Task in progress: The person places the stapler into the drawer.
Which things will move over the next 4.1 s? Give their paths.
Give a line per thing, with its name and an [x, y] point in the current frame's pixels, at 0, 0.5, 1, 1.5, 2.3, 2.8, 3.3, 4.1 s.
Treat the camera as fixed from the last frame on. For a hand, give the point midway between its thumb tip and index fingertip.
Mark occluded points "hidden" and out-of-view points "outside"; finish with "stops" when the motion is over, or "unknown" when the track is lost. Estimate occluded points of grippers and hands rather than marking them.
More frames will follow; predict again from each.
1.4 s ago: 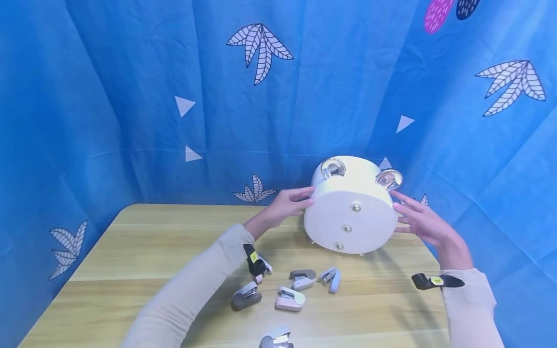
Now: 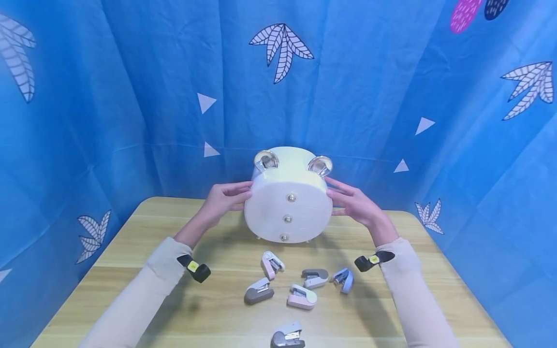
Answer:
white arched drawer with gold knob: [291, 195] [291, 194] [291, 194] [293, 196] [292, 202] [292, 211] [291, 221] [291, 223]
white rectangular drawer with gold knob: [288, 218] [302, 223] [302, 223] [302, 223] [302, 223] hidden hidden hidden
left hand: [247, 188] [247, 189] [280, 198] [293, 200] [294, 214] [293, 227] [293, 237] [292, 260]
right hand: [324, 186] [323, 183] [320, 174] [322, 168] stops

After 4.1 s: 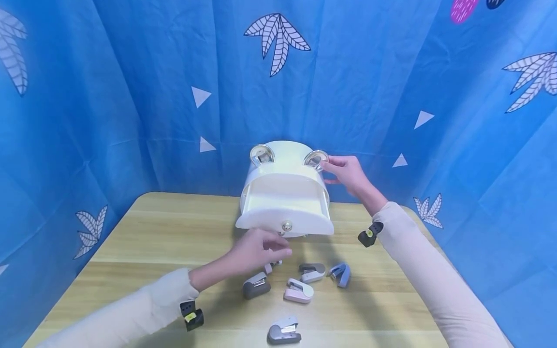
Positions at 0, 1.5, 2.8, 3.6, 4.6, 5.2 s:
gray and white mini stapler: [256, 286] [255, 282] [214, 208] [264, 183] [269, 197] [267, 197]
left hand: [286, 253] [248, 286] [211, 212] [263, 185] [267, 197] [272, 192]

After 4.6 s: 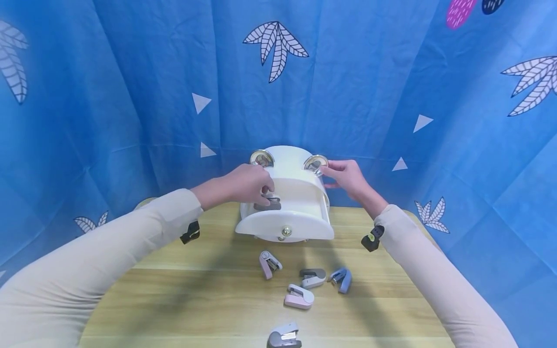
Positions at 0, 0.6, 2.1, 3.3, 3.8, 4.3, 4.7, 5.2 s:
gray and white mini stapler: [284, 336] [284, 336] [284, 336] [283, 323] [281, 307] [290, 285] [292, 241] [294, 193]
left hand: [266, 202] [271, 197] [278, 282] [283, 325] [279, 310] [287, 285] [292, 242] [293, 194]

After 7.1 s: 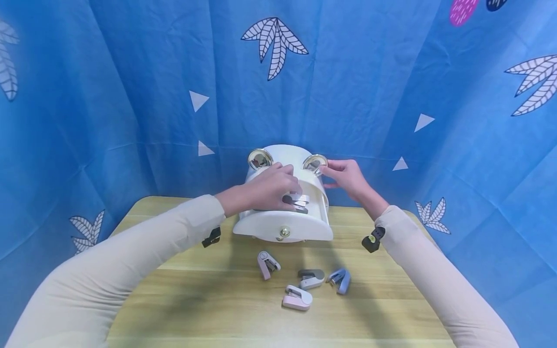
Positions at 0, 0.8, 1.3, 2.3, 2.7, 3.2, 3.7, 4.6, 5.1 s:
white arched drawer with gold knob: [284, 222] [284, 222] [284, 222] [284, 222] [283, 225] [286, 224] [287, 217] [287, 201] [286, 194]
left hand: [296, 204] [296, 194] [288, 194] [282, 249] [284, 240] [286, 239] [289, 232] [289, 214] [287, 205]

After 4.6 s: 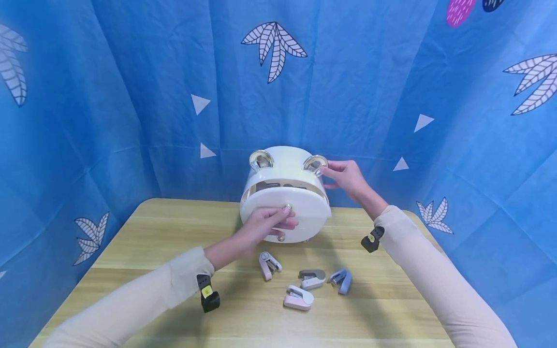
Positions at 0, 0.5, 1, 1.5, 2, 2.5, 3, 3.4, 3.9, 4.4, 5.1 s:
white rectangular drawer with gold knob: [299, 224] [299, 224] [299, 224] [299, 224] [299, 224] [299, 224] [282, 217] [281, 218] [283, 225] [283, 233] [283, 239]
left hand: [289, 213] [287, 205] [286, 203] [284, 204] [275, 218] [279, 221] [284, 221] [284, 223] [285, 232] [285, 246] [284, 255]

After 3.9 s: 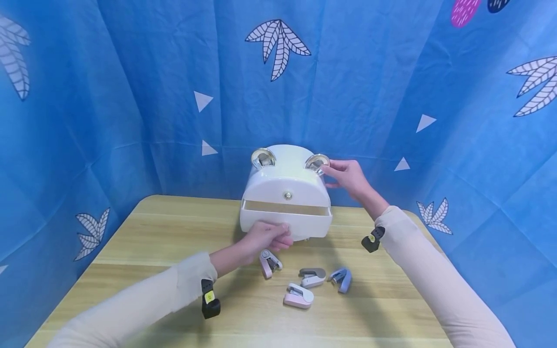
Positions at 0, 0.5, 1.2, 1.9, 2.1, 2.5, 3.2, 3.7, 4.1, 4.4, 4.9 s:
white rectangular drawer with gold knob: [286, 223] [286, 231] [285, 237] stops
pink and white mini stapler: [298, 296] [298, 296] [298, 296] [298, 296] [298, 296] [298, 296] [299, 296] [298, 297] [299, 287] [300, 280] [286, 234]
left hand: [286, 230] [286, 244] [285, 253] [285, 256] [288, 264] [295, 289] [297, 295] [295, 298] [293, 291] [292, 281] [280, 237]

